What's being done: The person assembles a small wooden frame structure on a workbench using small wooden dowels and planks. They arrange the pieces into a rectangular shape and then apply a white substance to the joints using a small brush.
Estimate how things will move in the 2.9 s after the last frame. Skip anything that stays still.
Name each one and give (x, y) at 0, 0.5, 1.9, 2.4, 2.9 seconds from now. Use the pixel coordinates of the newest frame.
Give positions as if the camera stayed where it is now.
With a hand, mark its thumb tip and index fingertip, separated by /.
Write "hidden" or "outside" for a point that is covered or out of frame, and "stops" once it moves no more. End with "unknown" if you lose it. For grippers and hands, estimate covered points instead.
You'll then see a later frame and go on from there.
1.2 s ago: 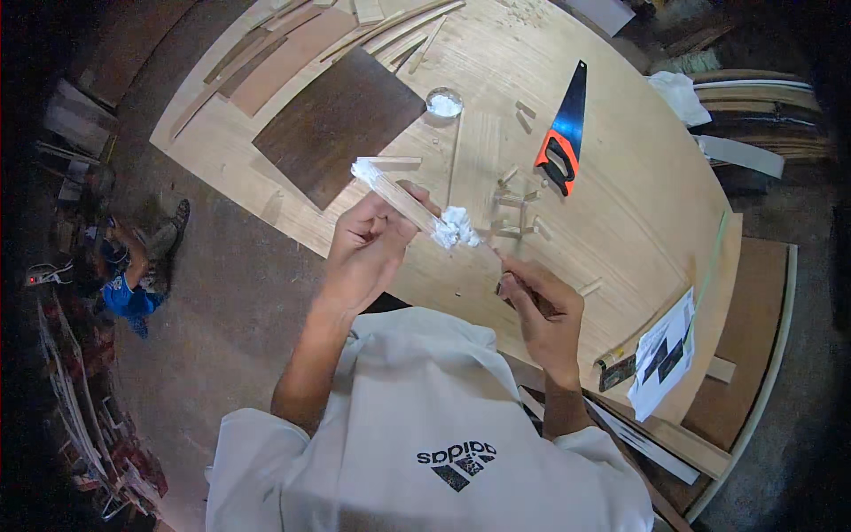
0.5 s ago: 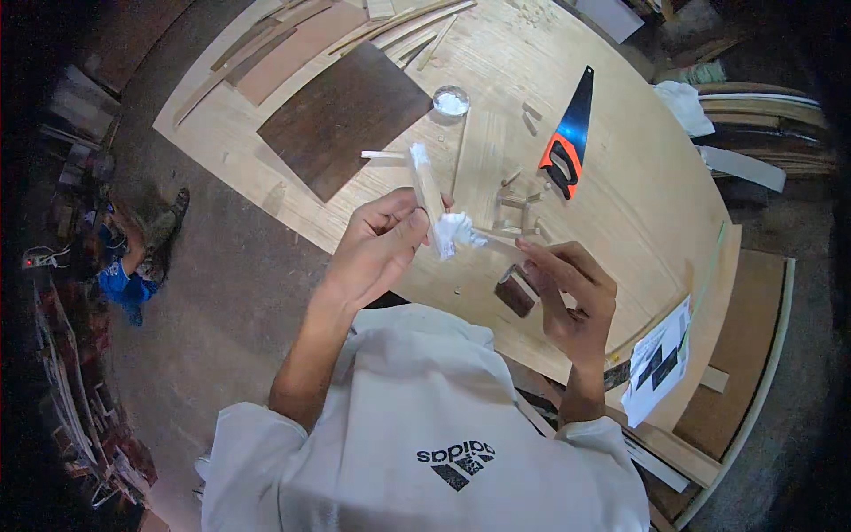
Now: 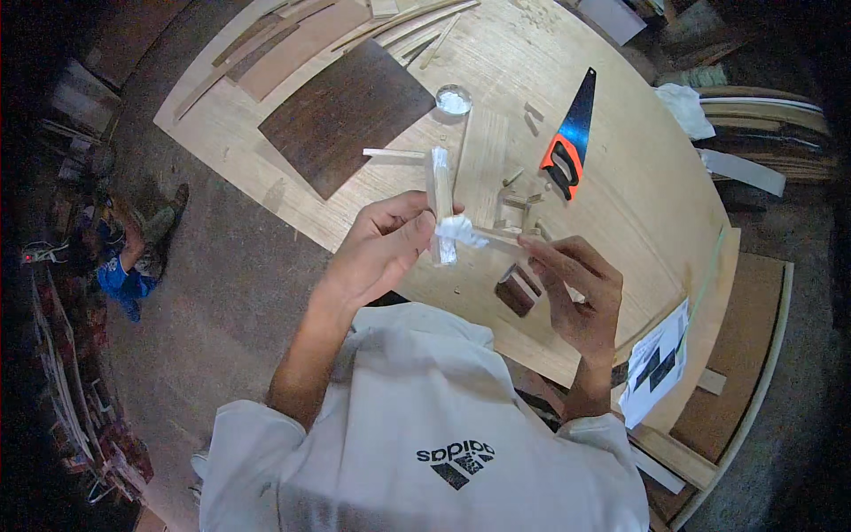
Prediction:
short wooden stick with glue on both ends: (441, 205) (448, 206) (437, 178) (404, 213) (402, 215)
thin wooden glue applicator with white tip: (505, 241) (506, 266) (527, 202) (488, 203) (467, 149)
left hand: (422, 220)/(450, 207) (422, 222)/(454, 210) (424, 192)/(439, 185) (402, 224)/(400, 210) (427, 151)/(424, 107)
right hand: (537, 270)/(527, 238) (536, 284)/(519, 253) (539, 237)/(533, 218) (502, 227)/(494, 217) (465, 168)/(467, 159)

